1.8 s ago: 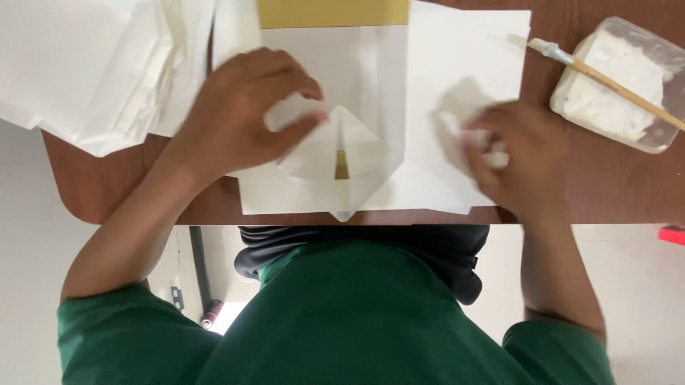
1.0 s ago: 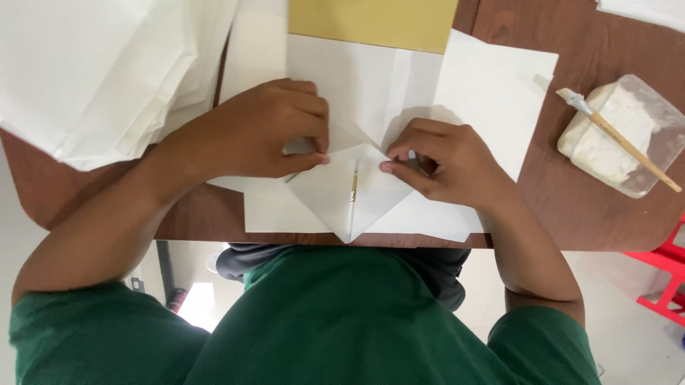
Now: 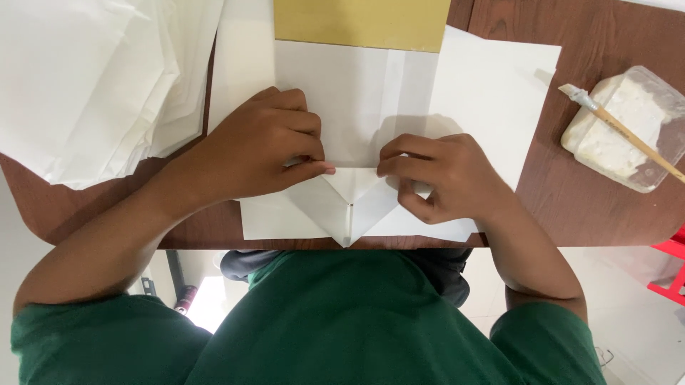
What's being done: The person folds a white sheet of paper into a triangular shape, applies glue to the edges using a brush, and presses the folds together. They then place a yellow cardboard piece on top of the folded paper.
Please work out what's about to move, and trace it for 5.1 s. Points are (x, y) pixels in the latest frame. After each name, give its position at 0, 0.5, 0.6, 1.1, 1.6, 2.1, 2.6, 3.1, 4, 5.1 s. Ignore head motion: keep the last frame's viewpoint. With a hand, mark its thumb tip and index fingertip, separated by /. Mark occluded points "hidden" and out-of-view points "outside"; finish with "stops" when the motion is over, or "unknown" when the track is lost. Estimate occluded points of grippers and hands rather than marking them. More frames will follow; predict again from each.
folded white paper bag: (353, 134) (352, 137) (353, 136) (353, 138) (353, 134) (354, 132) (356, 133) (356, 128) (357, 132) (351, 167)
left hand: (333, 173)/(314, 166) (330, 178)/(320, 170) (330, 178)/(321, 170) (353, 190)/(319, 157) (338, 170)/(310, 159) (312, 166)/(315, 151) (307, 193)/(334, 173) (333, 201)/(348, 179) (337, 182)/(327, 185) (312, 233)/(327, 225)
right hand: (401, 172)/(382, 174) (379, 174)/(373, 157) (380, 173)/(374, 159) (350, 191)/(369, 151) (370, 171)/(373, 156) (407, 163)/(360, 175) (366, 188)/(357, 189) (382, 167)/(361, 171) (367, 220)/(375, 206) (343, 249)/(351, 253)

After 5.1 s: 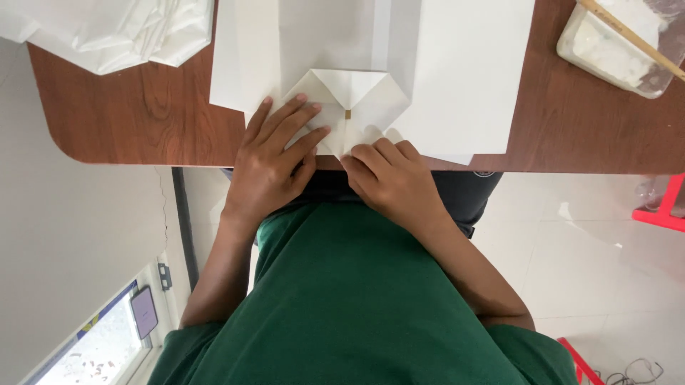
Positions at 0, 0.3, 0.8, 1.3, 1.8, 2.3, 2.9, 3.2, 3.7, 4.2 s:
folded white paper bag: (348, 64) (351, 60) (357, 60) (359, 64) (370, 55) (368, 56) stops
left hand: (314, 142)/(328, 130) (322, 138)/(331, 133) (337, 146)/(339, 135) (336, 146)/(341, 135) (345, 124)/(345, 128) (343, 121)/(346, 123) (342, 127)/(340, 130) (343, 134)/(340, 134) (351, 128)/(337, 125) (352, 112)/(340, 114)
right hand: (344, 160)/(353, 166) (352, 158)/(355, 158) (366, 148)/(365, 143) (365, 148)/(367, 146) (372, 136)/(377, 117) (378, 138)/(381, 137) (385, 131)/(389, 135) (383, 134)/(389, 140) (386, 121)/(392, 125) (381, 105)/(389, 113)

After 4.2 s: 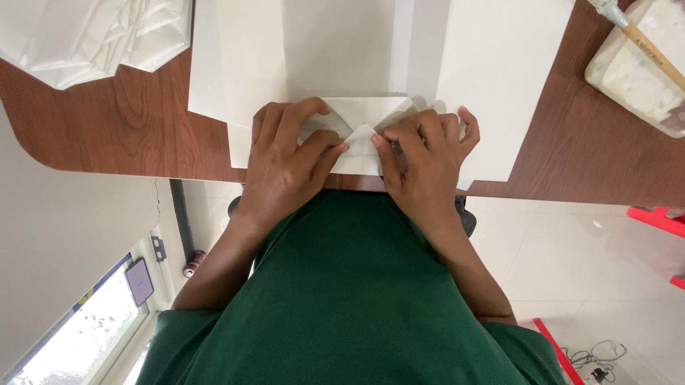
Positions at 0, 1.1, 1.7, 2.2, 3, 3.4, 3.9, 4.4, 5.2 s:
folded white paper bag: (363, 86) (364, 83) (362, 89) (364, 90) (361, 83) (386, 80) (467, 69) stops
wooden glue brush: (655, 56) (655, 56) (655, 56) (655, 56) (655, 56) (636, 56) outside (660, 230) (593, 268)
clear plastic tub of glue: (642, 70) (642, 70) (642, 70) (642, 70) (642, 70) (642, 70) (642, 70) (659, 86) (643, 89)
left hand: (345, 139)/(332, 139) (342, 136)/(365, 120) (362, 172)/(359, 94) (368, 184)/(358, 90) (359, 198)/(369, 133) (407, 192)/(426, 140) (623, 125)/outside (648, 125)/outside (621, 126)/outside
right hand: (379, 131)/(387, 138) (381, 137)/(405, 124) (362, 172)/(401, 121) (375, 192)/(358, 161) (612, 122)/(609, 105) outside outside outside (683, 206)/(629, 200)

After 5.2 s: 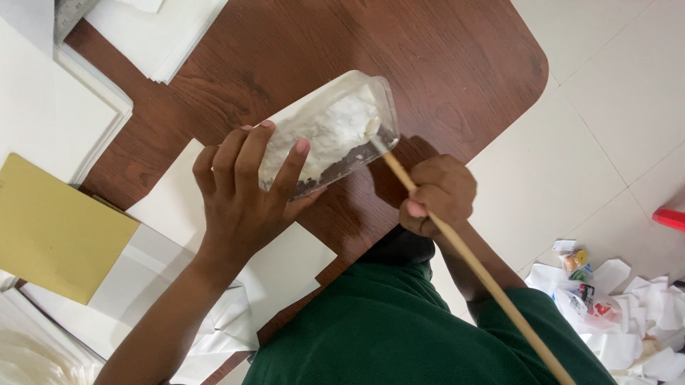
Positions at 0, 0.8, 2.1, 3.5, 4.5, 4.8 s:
folded white paper bag: (161, 283) (161, 283) (161, 283) (187, 299) stops
wooden glue brush: (471, 260) (468, 237) (497, 150) (348, 328) (331, 310) (343, 327)
clear plastic tub of glue: (324, 136) (325, 134) (337, 165) stops
left hand: (339, 173)/(301, 142) (341, 177)/(298, 137) (319, 270)/(265, 171) (192, 357)/(184, 338) (184, 355)/(182, 335) (185, 357)/(183, 332)
right hand: (417, 210)/(418, 201) (422, 214)/(414, 198) (478, 167)/(459, 173) (242, 379)/(243, 366) (223, 382)/(233, 365) (225, 382)/(234, 363)

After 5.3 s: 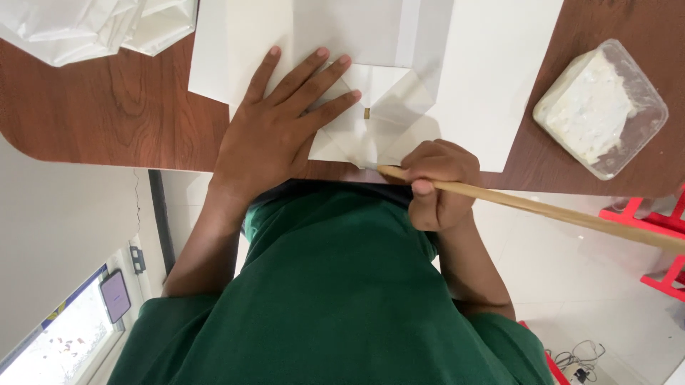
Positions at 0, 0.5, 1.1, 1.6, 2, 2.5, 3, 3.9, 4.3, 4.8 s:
wooden glue brush: (524, 204) (478, 260) (469, 275) (475, 263) (491, 251) (479, 268) (494, 234) (516, 238) (473, 249) (497, 247)
left hand: (340, 142)/(358, 93) (336, 127)/(357, 92) (334, 117)/(360, 92) (332, 122)/(376, 94) (341, 122)/(386, 100) (348, 125)/(388, 100) (337, 122)/(376, 97) (307, 117)/(363, 92) (308, 113)/(365, 90) (312, 112)/(367, 90)
right hand: (415, 178)/(406, 171) (408, 191)/(402, 184) (424, 208)/(420, 194) (415, 209)/(407, 198) (420, 209)/(410, 198) (429, 210)/(419, 198) (431, 193)/(416, 182) (414, 192)/(406, 185) (421, 198)/(413, 187) (426, 204)/(415, 194)

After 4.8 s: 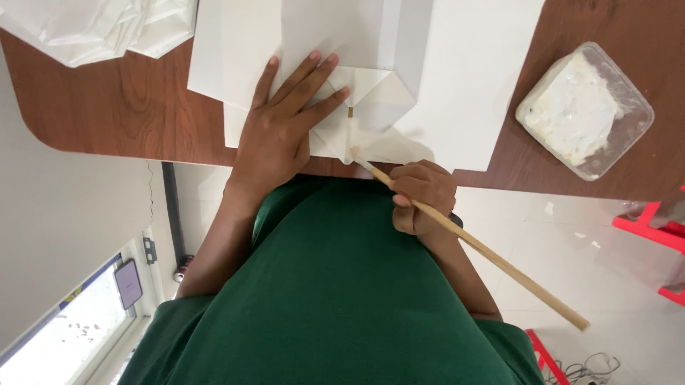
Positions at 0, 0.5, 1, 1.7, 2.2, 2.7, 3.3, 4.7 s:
folded white paper bag: (352, 64) (354, 67) (358, 61) (357, 64) (358, 65) (355, 38) (355, 38) (355, 90)
wooden glue brush: (469, 238) (436, 225) (458, 213) (461, 246) (485, 232) (522, 196) (624, 136) (572, 100)
left hand: (296, 108)/(347, 88) (302, 107)/(347, 89) (291, 108)/(341, 87) (311, 109)/(351, 81) (315, 108)/(354, 85) (497, 173)/(508, 166) (615, 96)/(609, 106) (313, 118)/(341, 105)
right hand: (402, 196)/(396, 187) (382, 186)/(373, 174) (376, 179)/(375, 169) (402, 200)/(398, 186) (413, 199)/(404, 194) (499, 187)/(496, 171) (661, 169)/(667, 178) (362, 158)/(368, 169)

